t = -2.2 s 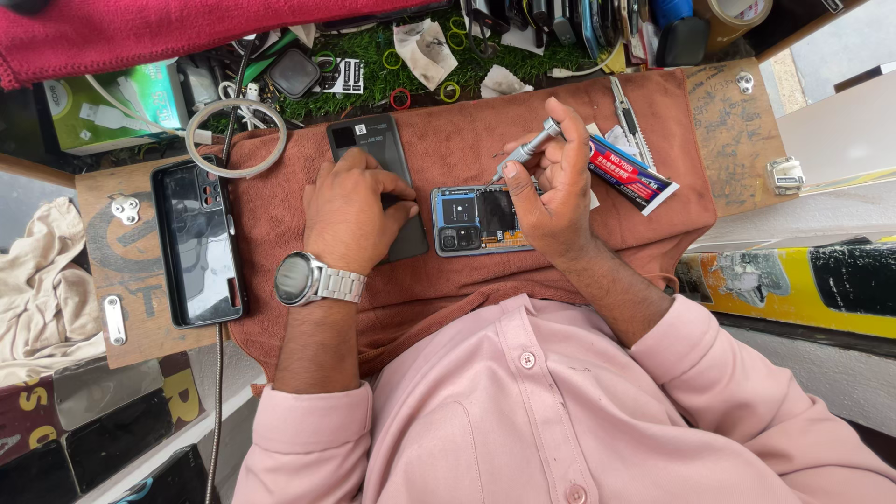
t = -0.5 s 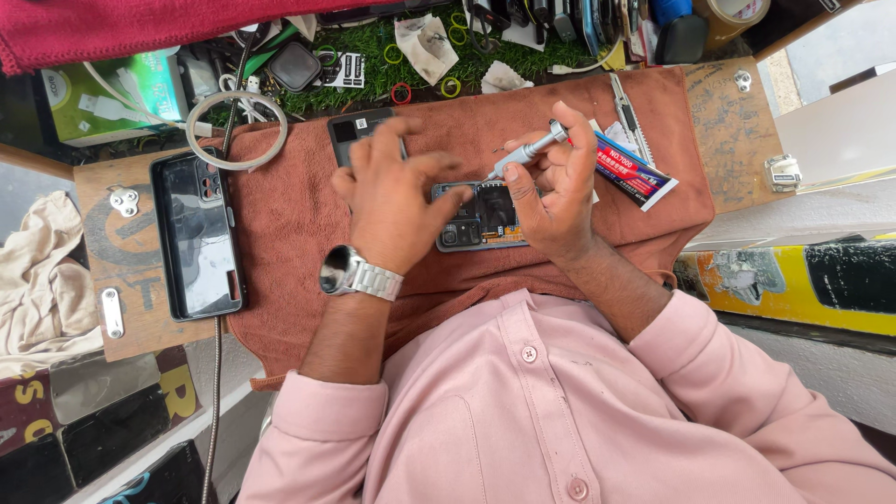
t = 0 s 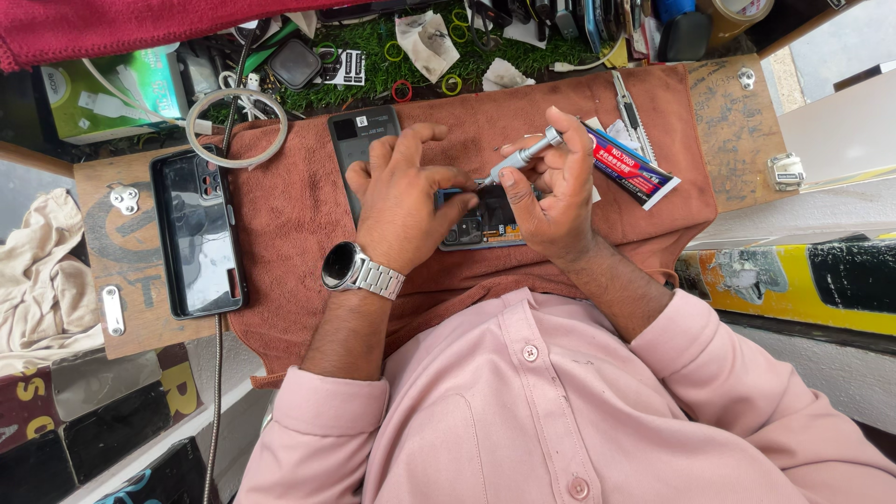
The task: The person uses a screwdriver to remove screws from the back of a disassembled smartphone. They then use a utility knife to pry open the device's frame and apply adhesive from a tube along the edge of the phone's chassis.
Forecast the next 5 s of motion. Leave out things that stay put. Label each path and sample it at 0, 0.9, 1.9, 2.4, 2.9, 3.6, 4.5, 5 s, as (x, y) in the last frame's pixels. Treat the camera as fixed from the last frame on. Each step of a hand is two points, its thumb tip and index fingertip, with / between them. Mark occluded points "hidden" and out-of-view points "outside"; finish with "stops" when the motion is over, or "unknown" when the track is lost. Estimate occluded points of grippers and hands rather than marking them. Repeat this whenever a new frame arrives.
silver precision screwdriver: (521, 158) (502, 198) (499, 208) (502, 212) (507, 214) (512, 196) (500, 203) (502, 204)
left hand: (471, 209)/(466, 193) (338, 156)/(318, 156) (321, 130)/(312, 131) (321, 142)/(311, 118) (426, 193)/(429, 182) (443, 217)/(423, 172) (286, 134)/(276, 111) (321, 133)/(315, 130)
right hand: (507, 175)/(553, 114) (477, 211)/(513, 171) (503, 218)/(512, 184) (515, 222)/(504, 199) (513, 232)/(520, 197) (511, 201)/(524, 172) (506, 216)/(503, 184) (490, 220)/(498, 186)

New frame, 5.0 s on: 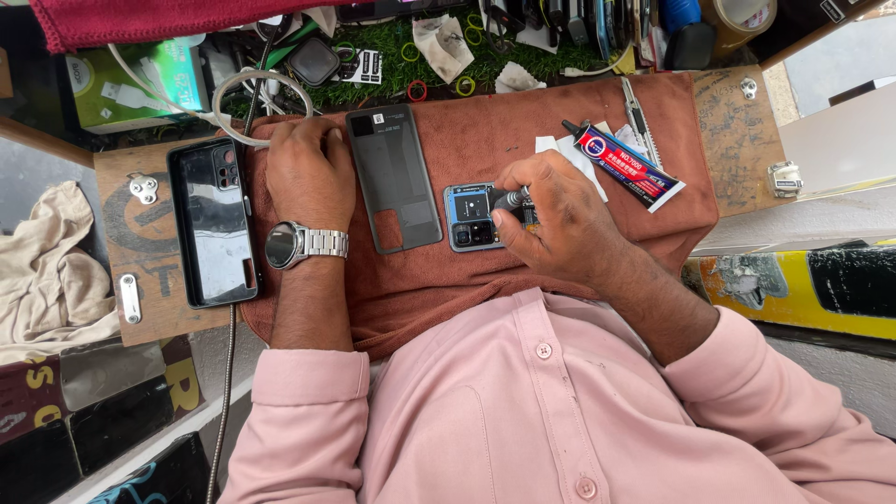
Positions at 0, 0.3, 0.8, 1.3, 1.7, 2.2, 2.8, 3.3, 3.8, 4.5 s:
silver precision screwdriver: (512, 200) (509, 202) (514, 202) (527, 191) (504, 197) (486, 177) (462, 172) (467, 168) stops
left hand: (333, 128)/(327, 125) (386, 162)/(376, 157) (446, 208)/(449, 184) (455, 210)/(454, 200) (388, 193)/(378, 178) (400, 199)/(385, 174) (441, 195)/(439, 178) (428, 172)/(428, 166) (399, 177)/(407, 147) (426, 203)/(436, 170)
right hand: (500, 216)/(509, 182) (503, 216)/(507, 186) (535, 223)/(515, 190) (531, 207)/(551, 173) (502, 208)/(515, 180) (487, 189)/(495, 161) (476, 181)/(458, 155) (487, 183)/(463, 152) (493, 182)/(469, 149) (505, 185)/(476, 153)

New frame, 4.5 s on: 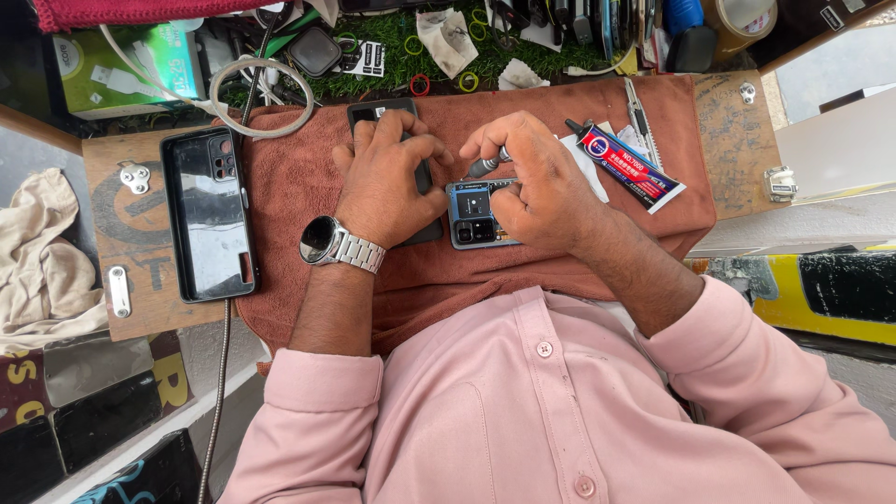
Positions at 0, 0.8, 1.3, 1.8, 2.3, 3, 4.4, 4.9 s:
silver precision screwdriver: (483, 167) (474, 170) (474, 168) (466, 175) (471, 178) (476, 178) (502, 155) (502, 155)
left hand: (433, 202)/(444, 169) (393, 176)/(378, 164) (401, 186)/(388, 174) (436, 207)/(425, 178) (443, 217)/(435, 184) (442, 219)/(437, 183) (413, 194)/(403, 179) (425, 186)/(413, 161)
right hand: (515, 186)/(487, 153) (479, 181)/(479, 153) (472, 185)/(467, 160) (457, 188)/(463, 167) (488, 191)/(467, 166) (474, 188)/(470, 167) (602, 61)/(606, 69) unknown

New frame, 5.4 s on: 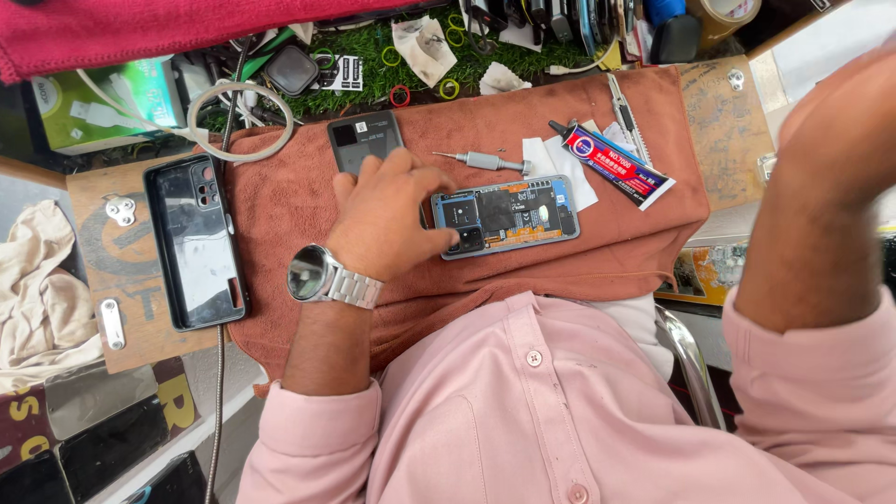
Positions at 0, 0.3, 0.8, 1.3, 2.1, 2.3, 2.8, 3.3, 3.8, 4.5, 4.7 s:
thin metal pry tool: hidden (641, 183) (576, 219) (571, 228) (569, 229) (568, 232) (567, 233) (576, 240) (579, 241) (564, 236) (571, 238)
left hand: (448, 245)/(446, 198) (460, 271)/(471, 192) stops

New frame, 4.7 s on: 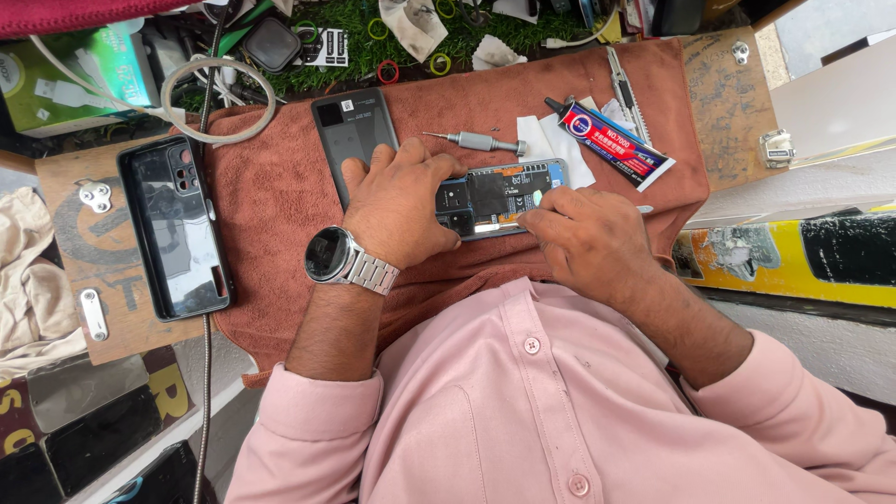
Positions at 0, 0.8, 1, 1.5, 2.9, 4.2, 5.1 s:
opened blue smartphone: (501, 200) (504, 203) (503, 202) (502, 203) (507, 200) (516, 179) (514, 176)
thin metal pry tool: (566, 217) (557, 219) (557, 219) (555, 219) (553, 243) (579, 242) (570, 234)
right hand: (542, 234)/(527, 225) (518, 231)/(531, 224) (518, 231)/(532, 226) (514, 232)/(530, 225) (501, 242)/(525, 236) (513, 234)/(531, 234) (509, 229)/(516, 219)

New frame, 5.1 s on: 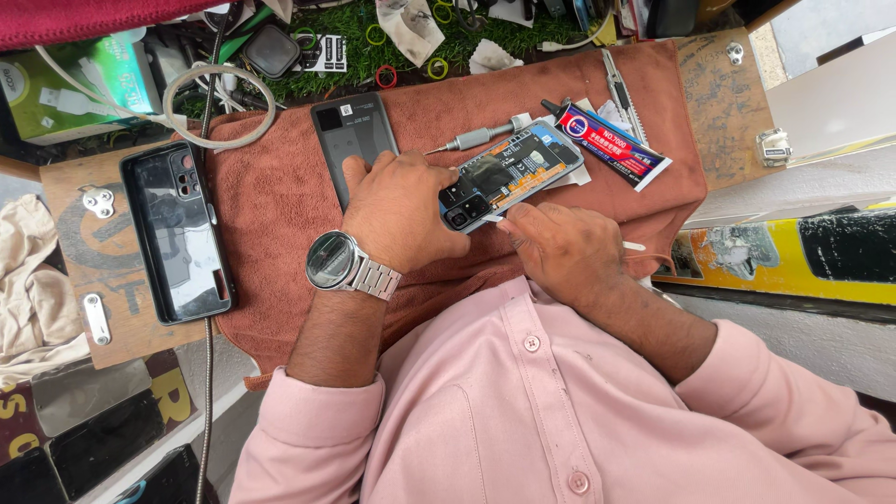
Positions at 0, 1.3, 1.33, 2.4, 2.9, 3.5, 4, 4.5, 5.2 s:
silver precision screwdriver: (473, 139) (473, 139) (473, 139) (473, 139) (474, 133) (554, 165) (488, 183) (470, 204) (458, 203)
thin metal pry tool: (566, 232) (551, 221) (552, 224) (587, 173) hidden hidden (594, 187) stops
small black camera lens cover: (466, 211) (455, 202) (454, 201) (379, 189) hidden hidden hidden hidden hidden
left hand: (455, 244)/(452, 191) (470, 240)/(454, 206) (470, 242)/(453, 210) (373, 198)/(336, 190) (460, 247)/(441, 169) (445, 243)/(443, 161) (411, 219)/(420, 165) (426, 218)/(431, 200) (434, 222)/(433, 204)
right hand: (505, 228)/(511, 219) (494, 214)/(508, 207) (494, 216)/(509, 210) (557, 151)/(550, 132) (515, 132)/(513, 111) (605, 126)/(584, 128) (475, 201)/(500, 131) (470, 216)/(470, 162) (453, 215)/(450, 177)

